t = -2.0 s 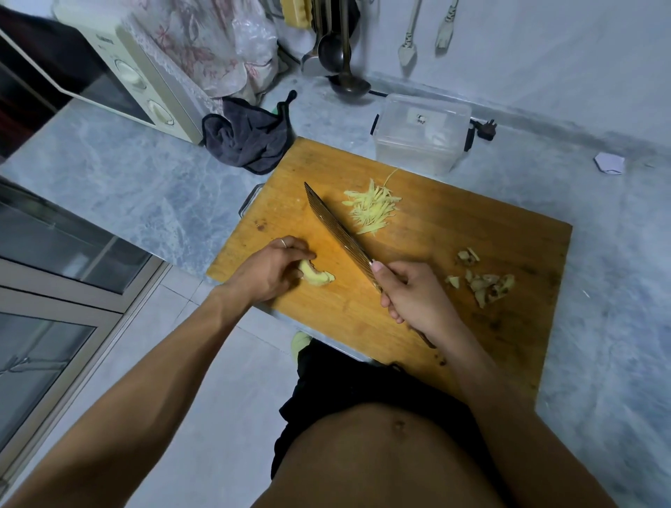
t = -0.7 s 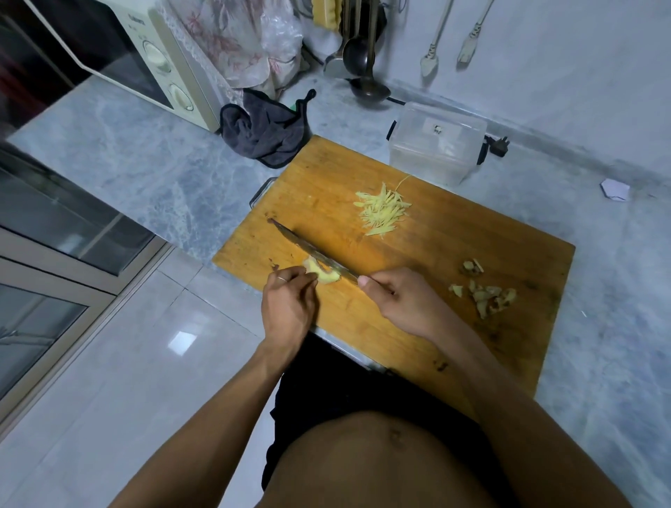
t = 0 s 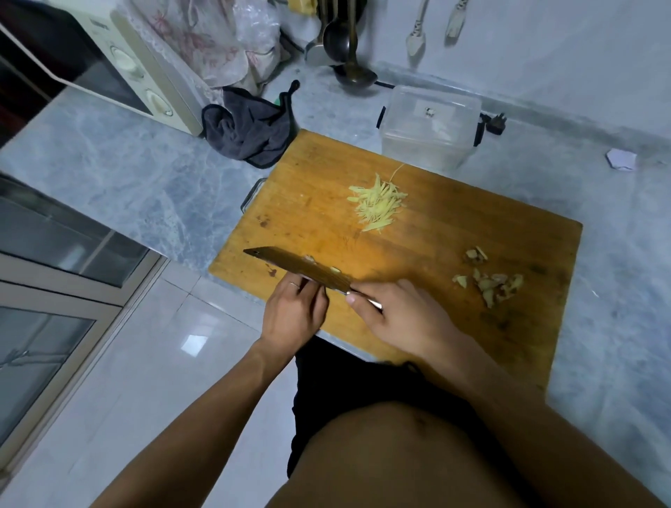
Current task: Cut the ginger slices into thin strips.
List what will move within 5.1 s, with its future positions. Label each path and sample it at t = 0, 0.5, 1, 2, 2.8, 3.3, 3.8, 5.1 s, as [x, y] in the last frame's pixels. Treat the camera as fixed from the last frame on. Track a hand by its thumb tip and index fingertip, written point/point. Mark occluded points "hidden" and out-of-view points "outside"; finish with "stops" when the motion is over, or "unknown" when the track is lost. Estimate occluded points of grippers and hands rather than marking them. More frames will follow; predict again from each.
cleaver with wooden handle: [315, 272] [312, 277] [311, 274] [308, 269] [304, 270] [303, 267] [302, 268] [295, 267]
right hand: [349, 294]/[350, 289] [341, 296]/[351, 305] [340, 297]/[347, 300] [337, 292]/[346, 297] [336, 296]/[348, 300] [332, 293]/[343, 296] [332, 291]/[342, 297] [324, 290]/[339, 295]

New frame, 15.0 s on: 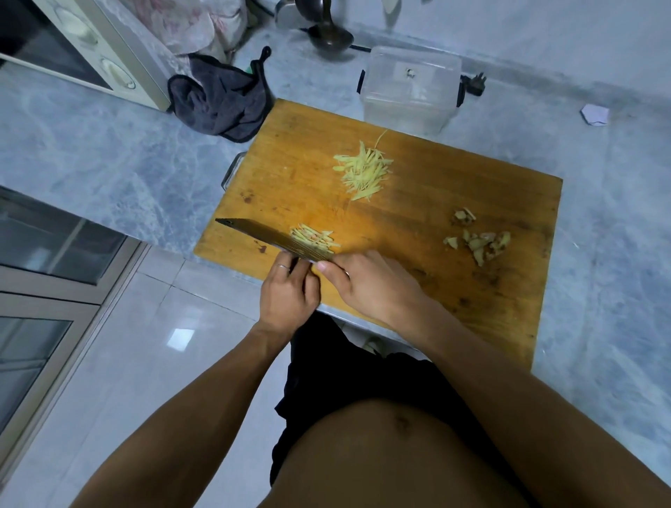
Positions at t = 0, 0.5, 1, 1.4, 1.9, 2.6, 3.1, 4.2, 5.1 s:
right hand: [320, 259]/[331, 272] [313, 258]/[325, 267] [326, 261]/[342, 279] [319, 263]/[334, 275] [319, 264]/[333, 274] [321, 267]/[336, 276] [319, 260]/[331, 274] [316, 258]/[332, 277] [326, 259]/[352, 286]

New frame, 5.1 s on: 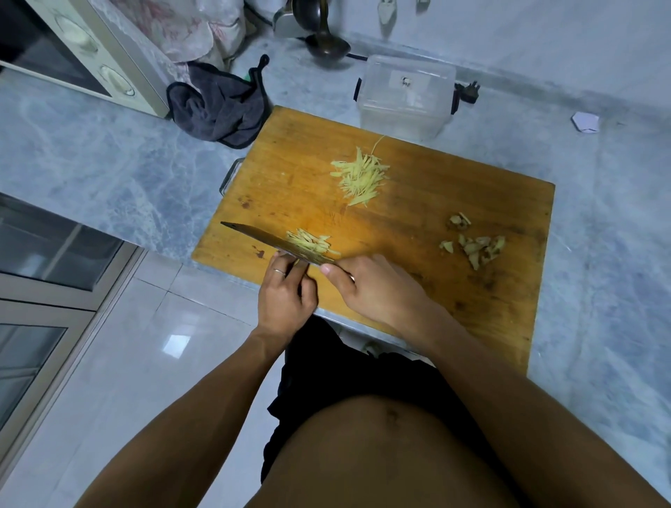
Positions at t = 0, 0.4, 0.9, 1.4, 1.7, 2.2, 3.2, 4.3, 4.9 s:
cleaver with wooden handle: [290, 246] [279, 244] [287, 247] [276, 245] [277, 247] [284, 248] [275, 244] [308, 216] [345, 187]
left hand: [297, 273]/[305, 268] [299, 271]/[302, 275] [294, 273]/[299, 275] [300, 272]/[302, 275] [300, 272]/[302, 274] [300, 273]/[305, 271] [297, 269]/[299, 280] [297, 255]/[297, 249] [300, 225]/[307, 216]
right hand: [324, 263]/[349, 289] [309, 261]/[320, 272] [321, 262]/[340, 285] [307, 264]/[323, 276] [310, 262]/[321, 276] [322, 264]/[333, 280] [307, 260]/[322, 271] [332, 214]/[356, 245] [380, 187]/[386, 224]

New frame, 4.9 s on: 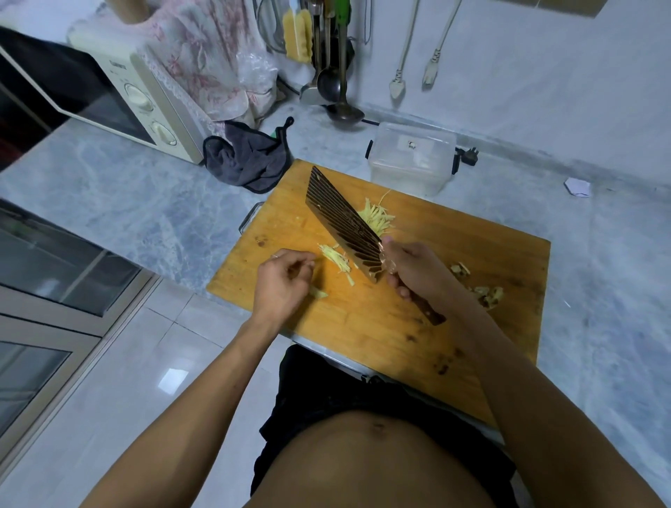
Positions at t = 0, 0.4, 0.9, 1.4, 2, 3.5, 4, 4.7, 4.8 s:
cleaver with wooden handle: [352, 233] [379, 205] [350, 236] [309, 269] [308, 272] [298, 285] [299, 281] [301, 275] [299, 274]
left hand: [309, 264]/[317, 257] [341, 279]/[346, 252] [297, 289]/[305, 279] [295, 300]/[300, 287] [299, 297]/[303, 287] [300, 309]/[302, 299] [301, 311]/[302, 301] [303, 311]/[304, 295] [304, 312]/[303, 294]
right hand: [384, 235]/[388, 268] [409, 218]/[399, 242] [373, 251]/[392, 284] [336, 283]/[369, 299] [339, 285]/[370, 303] [326, 309]/[345, 328] [329, 302]/[351, 325] [330, 298]/[354, 322] [327, 295]/[350, 319]

